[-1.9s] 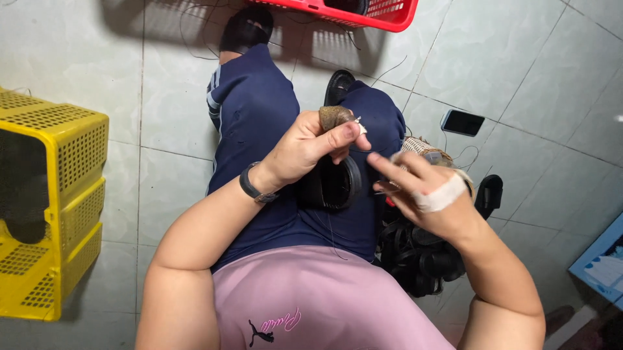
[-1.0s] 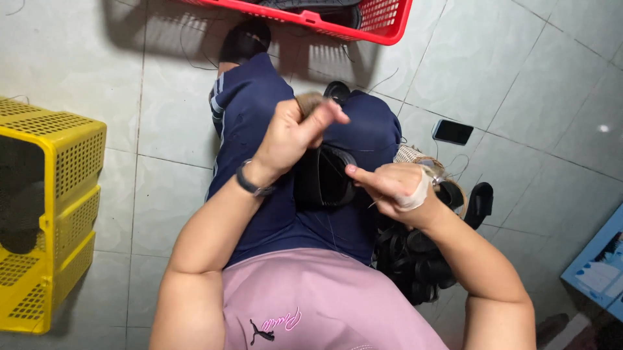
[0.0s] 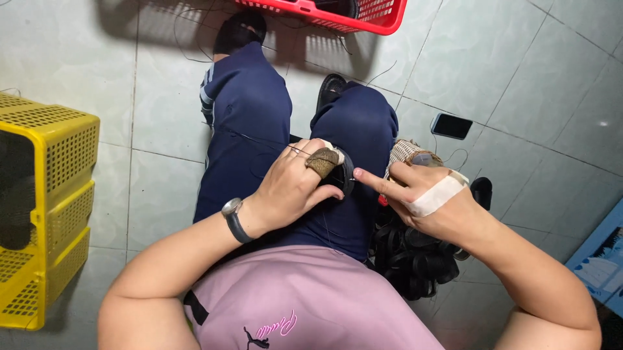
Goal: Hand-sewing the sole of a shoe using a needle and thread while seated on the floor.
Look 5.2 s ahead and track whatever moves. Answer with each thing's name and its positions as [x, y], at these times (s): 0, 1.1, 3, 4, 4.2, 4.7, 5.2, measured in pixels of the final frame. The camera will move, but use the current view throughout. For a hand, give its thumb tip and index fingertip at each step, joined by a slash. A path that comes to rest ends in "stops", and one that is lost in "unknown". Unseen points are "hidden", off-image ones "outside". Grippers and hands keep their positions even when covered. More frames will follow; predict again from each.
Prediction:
black slide sandal: [333, 173] [312, 164] [328, 172] [328, 172] [328, 172] [327, 182] [297, 155]
wooden-handled sewing awl: [387, 179] [349, 181] [540, 158] [392, 188] [377, 180] [372, 187] [347, 215]
dark sewing thread: [265, 142] [247, 146] [295, 156] [330, 212] [272, 147] [262, 151] [210, 148]
left hand: [349, 193]/[336, 163] [324, 192]/[315, 190] [242, 139]/[254, 96] [299, 187]/[300, 182] [174, 117]/[164, 102] [343, 202]/[337, 173] [298, 212]/[327, 187]
right hand: [388, 189]/[357, 170] [362, 190]/[354, 173] [530, 168]/[539, 161] [388, 195]/[380, 175] [382, 181]/[366, 174] [380, 197]/[356, 175] [351, 227]/[352, 220]

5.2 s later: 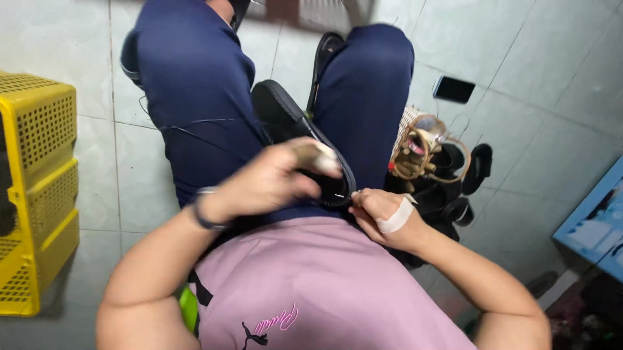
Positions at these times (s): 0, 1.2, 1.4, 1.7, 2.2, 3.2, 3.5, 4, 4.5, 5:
black slide sandal: [297, 131] [335, 159] [335, 159] [335, 159] [334, 161] [337, 176] [337, 176] [337, 176] [337, 176] [325, 156]
wooden-handled sewing awl: [352, 197] [360, 202] [357, 201] [353, 200] [408, 235] [543, 226] [368, 205] [367, 218] [379, 201] [375, 198]
dark sewing thread: [200, 124] [273, 126] [265, 124] [333, 192] [375, 194] [280, 170] [323, 194] [334, 210] [276, 175] [250, 178]
left hand: [298, 194]/[329, 167] [330, 201]/[350, 201] [328, 193]/[340, 188] [333, 202]/[331, 187] [357, 209]/[356, 202] [186, 112]/[196, 78] [309, 195]/[304, 182] [345, 131]/[346, 146] [100, 82]/[71, 79] [341, 206]/[333, 180]
right hand: [356, 209]/[358, 202] [359, 203]/[359, 189] [356, 203]/[356, 191] [353, 204]/[354, 191] [412, 246]/[390, 214] [570, 230]/[568, 216] [353, 219]/[363, 190] [365, 198]/[346, 185] [372, 210]/[368, 197] [373, 204]/[353, 188]

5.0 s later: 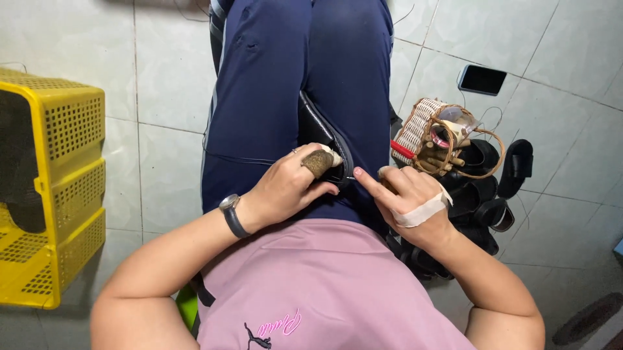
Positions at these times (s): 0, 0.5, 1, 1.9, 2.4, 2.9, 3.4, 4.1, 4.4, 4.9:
wooden-handled sewing awl: [380, 179] [354, 173] [367, 174] [372, 191] [370, 196] [456, 182] [360, 195] [377, 184] [372, 180] [361, 186]
dark sewing thread: [248, 160] [249, 159] [249, 162] [245, 164] [337, 195] [294, 165] [326, 157] [280, 154] [240, 162] [240, 162]
left hand: [344, 188]/[334, 161] [350, 185]/[341, 155] [332, 202]/[333, 195] [342, 190]/[332, 175] [337, 205]/[334, 176] [247, 148]/[259, 105] [338, 138]/[342, 150] [130, 112]/[110, 107] [333, 195]/[326, 177] [343, 193]/[332, 174]
right hand: [378, 185]/[355, 169] [369, 179]/[357, 161] [366, 185]/[360, 159] [360, 205]/[352, 199] [353, 208]/[355, 203] [443, 179]/[449, 166] [346, 187]/[335, 176] [377, 192]/[352, 175] [377, 188]/[348, 175] [370, 193]/[345, 176]

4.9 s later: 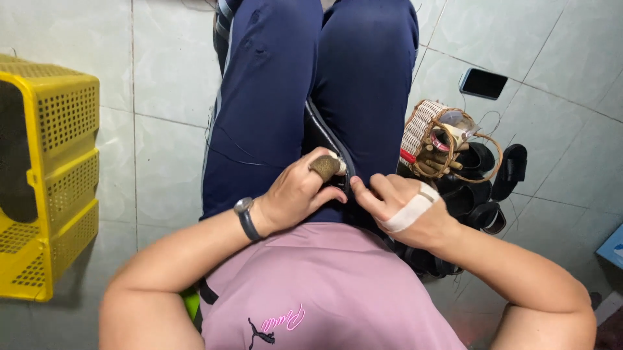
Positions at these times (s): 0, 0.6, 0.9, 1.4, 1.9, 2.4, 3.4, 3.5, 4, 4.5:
black slide sandal: [326, 141] [328, 146] [322, 148] [328, 160] [328, 160] [328, 160] [328, 160] [328, 160] [319, 153] [321, 112]
wooden-handled sewing awl: [366, 190] [362, 190] [422, 203] [362, 203] [580, 195] [372, 209] [372, 188] [372, 187] [367, 188] [352, 192]
dark sewing thread: [245, 160] [331, 181] [369, 194] [323, 200] [272, 156] [360, 205] [267, 173] [315, 189] [240, 173] [249, 172]
left hand: [348, 196]/[338, 176] [337, 196]/[337, 177] [343, 200]/[350, 181] [333, 224]/[339, 164] [173, 119]/[184, 82] [336, 201]/[348, 217] [125, 115]/[115, 89] [278, 186]/[297, 151] [345, 208]/[326, 189] [343, 187]/[333, 185]
right hand: [375, 196]/[350, 178] [364, 195]/[354, 183] [443, 226]/[402, 191] [351, 208]/[341, 205] [618, 185]/[599, 171] [365, 190]/[355, 179] [380, 197]/[354, 181] [379, 196]/[352, 182] [377, 198]/[356, 191] [351, 204]/[344, 192]

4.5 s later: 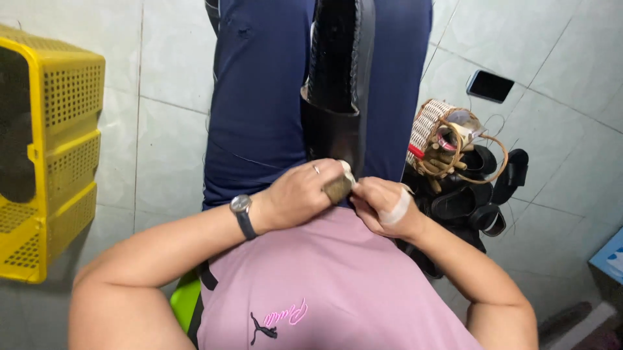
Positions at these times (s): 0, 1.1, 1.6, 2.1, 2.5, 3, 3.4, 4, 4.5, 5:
black slide sandal: [333, 102] [356, 111] [353, 106] [344, 101] [344, 101] [344, 101] [344, 101] [344, 101] [340, 100] [338, 97]
wooden-handled sewing awl: [357, 188] [374, 189] [377, 200] [372, 193] [562, 232] [370, 197] [367, 181] [387, 188] [383, 178] [389, 173]
dark sewing thread: [255, 161] [268, 157] [346, 191] [338, 192] [284, 140] [324, 181] [346, 171] [198, 134] [252, 146] [243, 148]
left hand: [350, 182]/[339, 179] [348, 193]/[343, 186] [332, 194]/[339, 168] [330, 186]/[325, 172] [191, 94]/[177, 96] [322, 194]/[326, 200] [397, 81]/[398, 109] [172, 99]/[181, 79] [336, 189]/[328, 166] [347, 185]/[339, 160]
right hand: [355, 200]/[349, 187] [375, 197]/[362, 174] [357, 209]/[353, 206] [351, 205]/[350, 203] [587, 235]/[569, 222] [367, 179]/[358, 161] [363, 168]/[352, 154] [371, 196]/[359, 176] [379, 182]/[356, 170] [382, 183]/[359, 169]

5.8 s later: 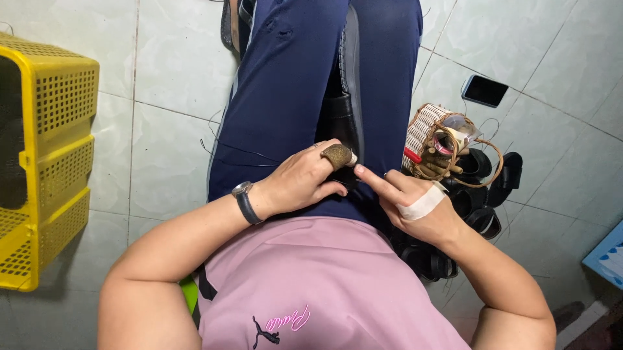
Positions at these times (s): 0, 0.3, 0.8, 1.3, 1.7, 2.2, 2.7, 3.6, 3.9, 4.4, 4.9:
wooden-handled sewing awl: [382, 182] [375, 182] [381, 179] [378, 178] [378, 175] [388, 181] [387, 177] [378, 168] [380, 167] [385, 167] [377, 168]
left hand: [348, 196]/[346, 167] [347, 198]/[349, 168] [355, 188]/[348, 155] [353, 187]/[345, 156] [353, 189]/[347, 156] [363, 190]/[358, 162] [362, 191]/[356, 159] [356, 186]/[353, 153] stops
right hand: [384, 188]/[357, 168] [378, 187]/[349, 171] [379, 186]/[364, 167] [373, 185]/[363, 164] [380, 182]/[365, 168] [387, 191]/[380, 172] [384, 188]/[377, 172] [378, 175]/[366, 157] [379, 173]/[368, 157] [386, 176]/[370, 162] [378, 176]/[366, 159]

